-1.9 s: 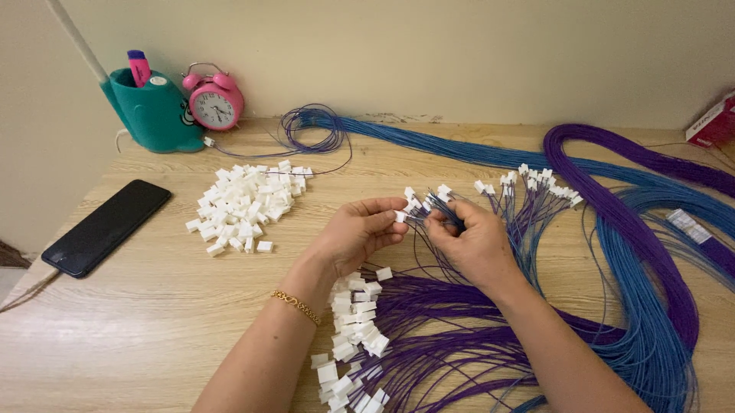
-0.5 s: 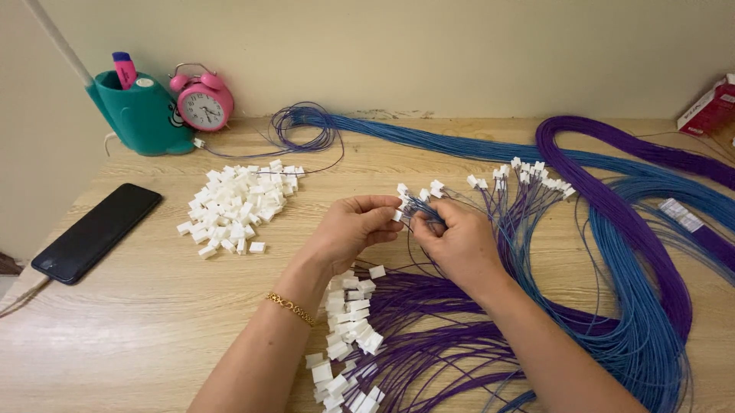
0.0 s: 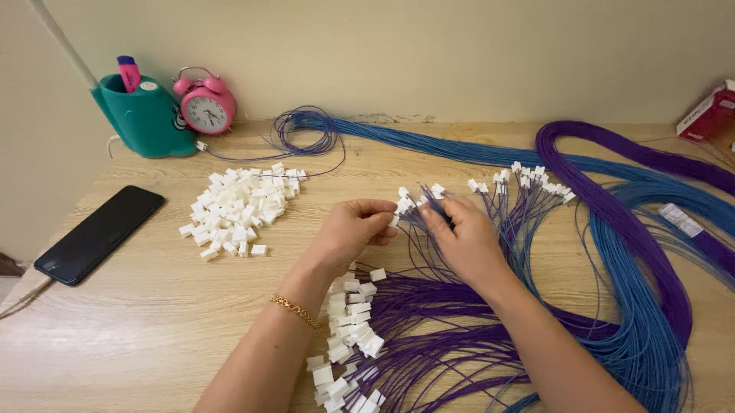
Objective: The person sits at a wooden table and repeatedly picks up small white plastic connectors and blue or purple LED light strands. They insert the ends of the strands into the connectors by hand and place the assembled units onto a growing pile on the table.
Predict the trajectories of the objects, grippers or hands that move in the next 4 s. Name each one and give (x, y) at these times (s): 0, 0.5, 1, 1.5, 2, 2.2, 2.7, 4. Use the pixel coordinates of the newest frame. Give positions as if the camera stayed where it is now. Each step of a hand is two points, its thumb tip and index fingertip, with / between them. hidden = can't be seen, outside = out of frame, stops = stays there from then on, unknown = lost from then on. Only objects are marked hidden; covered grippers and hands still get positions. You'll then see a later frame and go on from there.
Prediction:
bunch of blue wire strands: (436, 208) (421, 213) (429, 212) (431, 209) (434, 210) (434, 212) (437, 215) (436, 219)
white connector on purple wire: (378, 274) (378, 274) (378, 274) (386, 251) (394, 228) stops
left hand: (392, 217)/(395, 208) (410, 212)/(406, 204) (402, 236)/(398, 221) (389, 281)/(384, 268) (400, 230)/(399, 222) (393, 221)/(399, 210) (390, 220)/(399, 212) (389, 223)/(400, 216)
right hand: (426, 209)/(428, 216) (415, 215)/(414, 218) (418, 221)/(419, 223) (426, 216)/(425, 222) (421, 220)/(424, 223) (418, 221)/(421, 223) (422, 228)/(425, 225) (418, 229)/(424, 226)

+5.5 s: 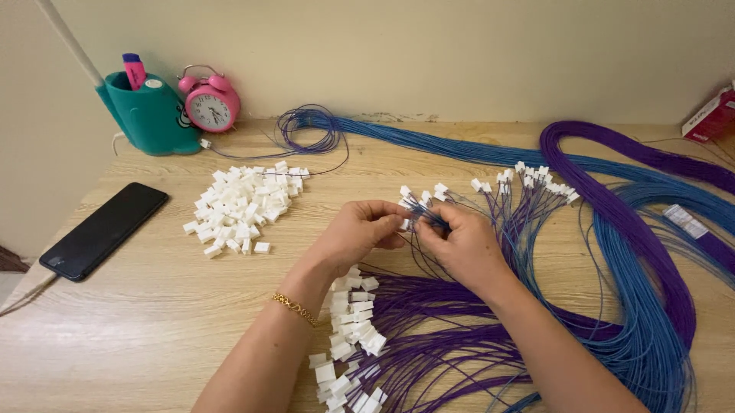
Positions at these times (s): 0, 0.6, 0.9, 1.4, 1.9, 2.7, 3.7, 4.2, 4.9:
bunch of blue wire strands: (433, 218) (438, 205) (433, 205) (409, 215) (417, 209) (448, 206) (435, 205) stops
left hand: (400, 220)/(405, 213) (397, 223)/(400, 214) (392, 228)/(395, 222) (396, 219)/(397, 213) (395, 228)/(396, 220) (390, 279)/(384, 267) (390, 245)/(399, 225) (392, 235)/(397, 217) (383, 235)/(397, 216)
right hand: (418, 228)/(422, 225) (429, 208)/(430, 214) (427, 211)/(418, 218) (407, 224)/(405, 229) (414, 223)/(418, 227) (443, 212)/(448, 211) (428, 210)/(425, 215) (421, 219)/(421, 223) (425, 220)/(427, 223)

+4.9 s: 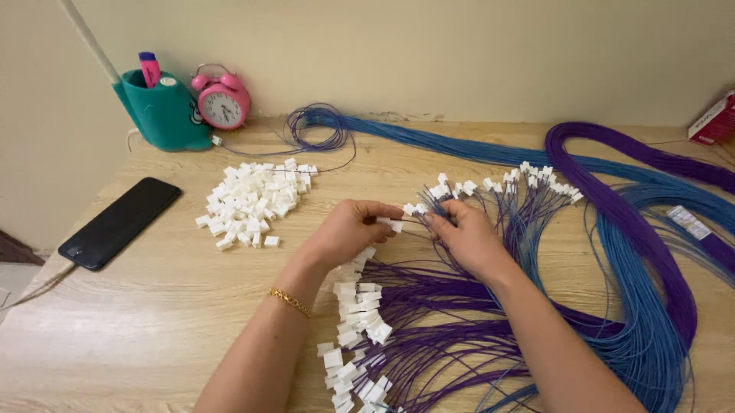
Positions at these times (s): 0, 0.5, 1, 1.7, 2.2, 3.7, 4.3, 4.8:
white connector on purple wire: (396, 226) hidden hidden (403, 213) (400, 214) (404, 213) (406, 213) (415, 211)
left hand: (386, 231)/(400, 213) (395, 230)/(401, 219) (396, 227)/(402, 213) (399, 213)/(400, 211) (395, 211)/(399, 213) (404, 211)/(403, 218) (404, 212)/(404, 220) (409, 205)/(407, 195)

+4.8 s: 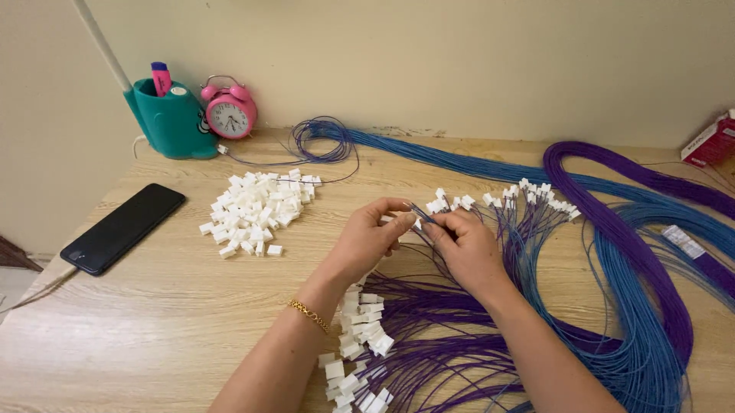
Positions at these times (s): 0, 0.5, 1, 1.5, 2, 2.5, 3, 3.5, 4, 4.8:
bunch of blue wire strands: (427, 218) (445, 219) (445, 218) (439, 220) (440, 229) (439, 228) (439, 228) (441, 228) (429, 215) (421, 265)
white connector on purple wire: (387, 218) (387, 222) (397, 214) (396, 217) (400, 218) (400, 217) (404, 217) (410, 224) (409, 224) hidden
left hand: (412, 218)/(411, 208) (414, 222)/(413, 217) (393, 202)/(404, 205) (394, 216)/(400, 206) (397, 218)/(404, 207) (397, 219)/(404, 207) (400, 219)/(405, 208) (409, 226)/(412, 214) (400, 226)/(402, 213) (384, 237)/(397, 230)
right hand: (427, 225)/(426, 222) (430, 222)/(432, 221) (433, 220)/(432, 222) (428, 223)/(429, 226) (424, 229)/(429, 230) (426, 229)/(433, 227) (427, 231)/(432, 228) (426, 232)/(431, 230) (426, 218)/(418, 219) (415, 281)/(417, 270)

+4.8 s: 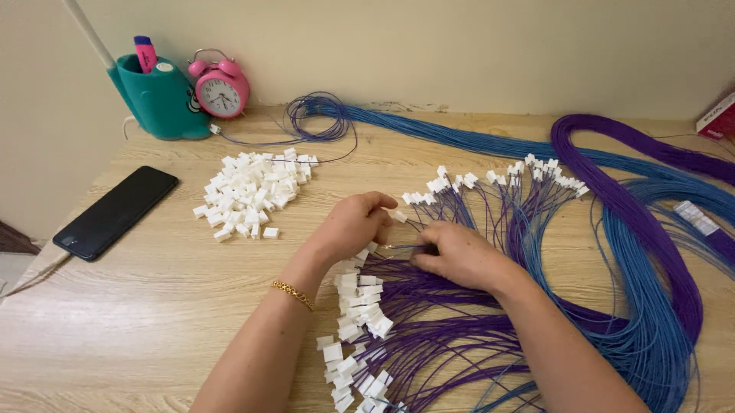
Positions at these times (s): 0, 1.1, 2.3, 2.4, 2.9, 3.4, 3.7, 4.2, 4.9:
bunch of blue wire strands: (420, 245) (421, 242) (447, 206) (447, 205) (436, 206) (440, 221) (447, 215) (448, 211) (448, 201)
white connector on purple wire: hidden hidden (400, 244) (402, 245) (402, 240) (403, 235) (403, 232) (409, 223) (407, 203)
left hand: (382, 217)/(396, 210) (385, 238)/(397, 222) (387, 252)/(403, 226) (395, 242)/(401, 223) (400, 243)/(403, 238) (398, 231)/(404, 231) (407, 249)/(411, 232) (400, 255)/(408, 208) (406, 228)/(415, 199)
right hand: (415, 261)/(417, 250) (416, 249)/(414, 245) (434, 211)/(436, 216) (435, 210)/(436, 216) (437, 203)/(433, 214) (421, 232)/(421, 227) (429, 224)/(429, 222) (433, 217)/(438, 220) (436, 209)/(438, 217)

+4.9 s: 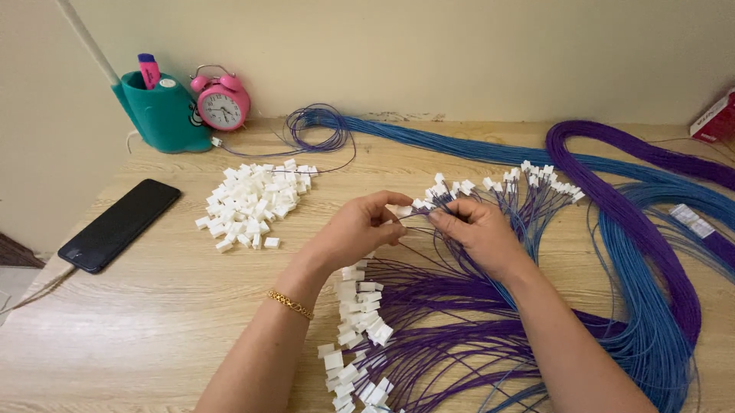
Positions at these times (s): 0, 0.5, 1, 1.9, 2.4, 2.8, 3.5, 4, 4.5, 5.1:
bunch of blue wire strands: (444, 209) (445, 200) (441, 207) (428, 207) (426, 211) (444, 209) (452, 209) (451, 209) (445, 212) (445, 203)
white connector on purple wire: (404, 211) (378, 209) (400, 208) (404, 207) (408, 211) (406, 212) (405, 206) (403, 206) (410, 213) (406, 207)
left hand: (403, 236)/(412, 207) (395, 209)/(397, 213) (386, 197)/(396, 201) (403, 195)/(406, 192) (407, 201)/(409, 198) (406, 201)/(408, 205) (399, 197)/(405, 197) (396, 198)/(404, 197) (407, 205)/(411, 201) (402, 201)/(400, 198)
right hand: (432, 217)/(435, 225) (437, 203)/(436, 211) (431, 212)/(427, 219) (427, 205)/(421, 215) (427, 216)/(424, 216) (424, 211)/(426, 209) (433, 212)/(435, 221) (437, 213)/(433, 222) (429, 216)/(428, 224) (432, 200)/(432, 196)

